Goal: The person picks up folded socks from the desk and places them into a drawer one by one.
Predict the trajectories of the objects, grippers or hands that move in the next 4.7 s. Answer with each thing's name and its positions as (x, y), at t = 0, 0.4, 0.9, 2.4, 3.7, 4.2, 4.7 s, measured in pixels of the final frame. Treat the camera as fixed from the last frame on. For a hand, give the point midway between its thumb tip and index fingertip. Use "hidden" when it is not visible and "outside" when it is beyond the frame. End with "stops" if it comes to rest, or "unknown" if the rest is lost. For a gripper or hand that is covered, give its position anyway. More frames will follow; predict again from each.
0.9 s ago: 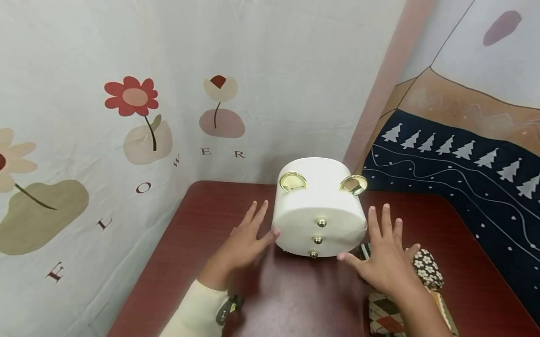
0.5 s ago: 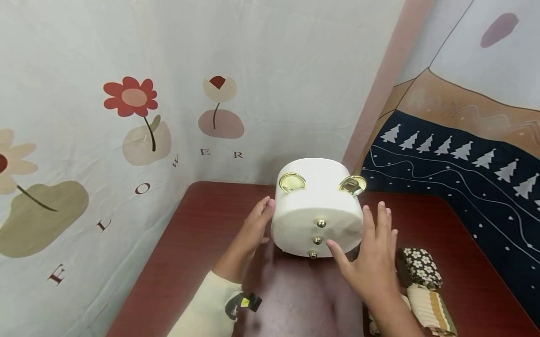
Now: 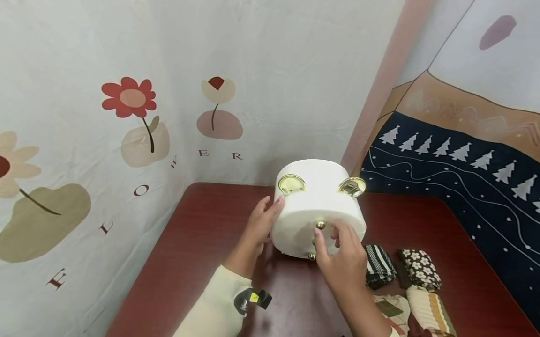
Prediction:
white arched drawer with gold knob: (321, 221) (320, 220) (321, 224) (318, 258) stops
right hand: (317, 228) (313, 226) (313, 232) (348, 281) unknown

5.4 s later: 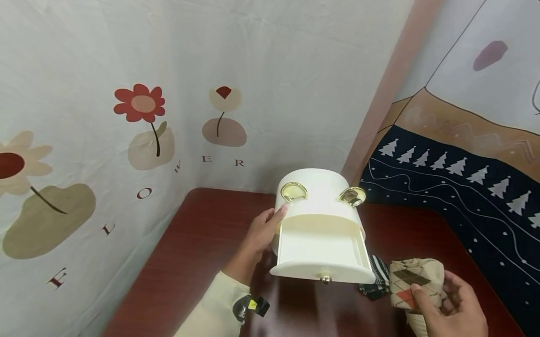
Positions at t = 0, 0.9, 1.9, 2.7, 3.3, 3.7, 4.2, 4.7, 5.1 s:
beige argyle folded socks: (416, 284) (380, 240) (321, 235) (296, 241) (295, 245) stops
right hand: (423, 281) (384, 231) (318, 230) (296, 242) (301, 250) (305, 242) (348, 231) (386, 229) (406, 240)

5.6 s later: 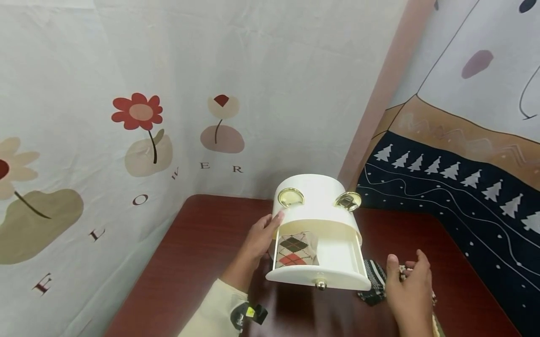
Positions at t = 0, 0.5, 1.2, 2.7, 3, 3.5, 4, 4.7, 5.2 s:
black and white striped folded socks: (375, 283) (378, 278) (375, 277) (376, 276) (379, 276) (393, 265) (394, 250) (369, 245) (354, 245)
right hand: (404, 253) (380, 265) (374, 273) (377, 275) (384, 273) (395, 262) (399, 244) (373, 237) (359, 242)

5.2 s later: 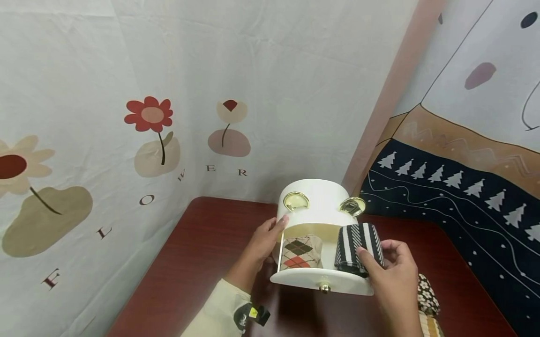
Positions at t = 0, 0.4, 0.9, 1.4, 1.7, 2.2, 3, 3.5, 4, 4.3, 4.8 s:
white arched drawer with gold knob: (322, 269) (322, 269) (322, 269) (322, 269) (322, 269) (322, 269) (321, 270) (323, 267) (323, 253) (322, 245) (321, 239)
black and white striped folded socks: (359, 248) (344, 249) (339, 252) (340, 255) (343, 253) (343, 253) (343, 253) (343, 253) (343, 253) (343, 253) hidden
right hand: (363, 246) (350, 249) (341, 251) (345, 254) (352, 253) (360, 273) (315, 293) (316, 286) (316, 267) (314, 256) (312, 247)

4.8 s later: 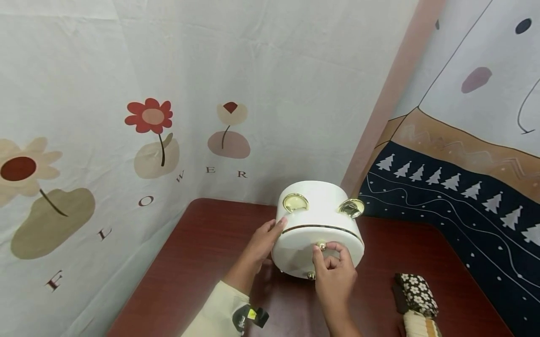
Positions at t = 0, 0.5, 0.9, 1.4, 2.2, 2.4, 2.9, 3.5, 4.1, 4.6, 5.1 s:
white rectangular drawer with gold knob: (311, 258) (311, 258) (311, 258) (317, 257) (317, 262) (318, 265) (320, 272) (322, 279) (322, 284) stops
right hand: (311, 247) (311, 245) (313, 251) (307, 261) (308, 268) (308, 273) (311, 287) (313, 301) (312, 309) (342, 310) (394, 308)

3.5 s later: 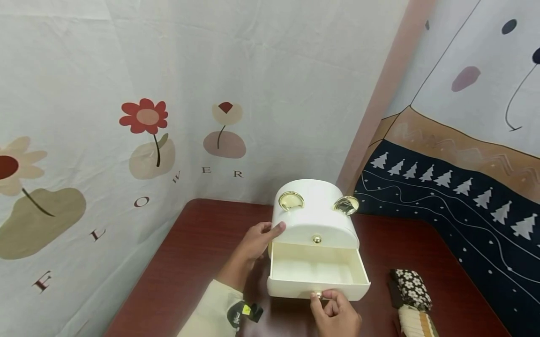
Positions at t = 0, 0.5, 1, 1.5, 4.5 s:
right hand: (309, 298) (309, 306) (338, 306) (389, 302) (414, 313)

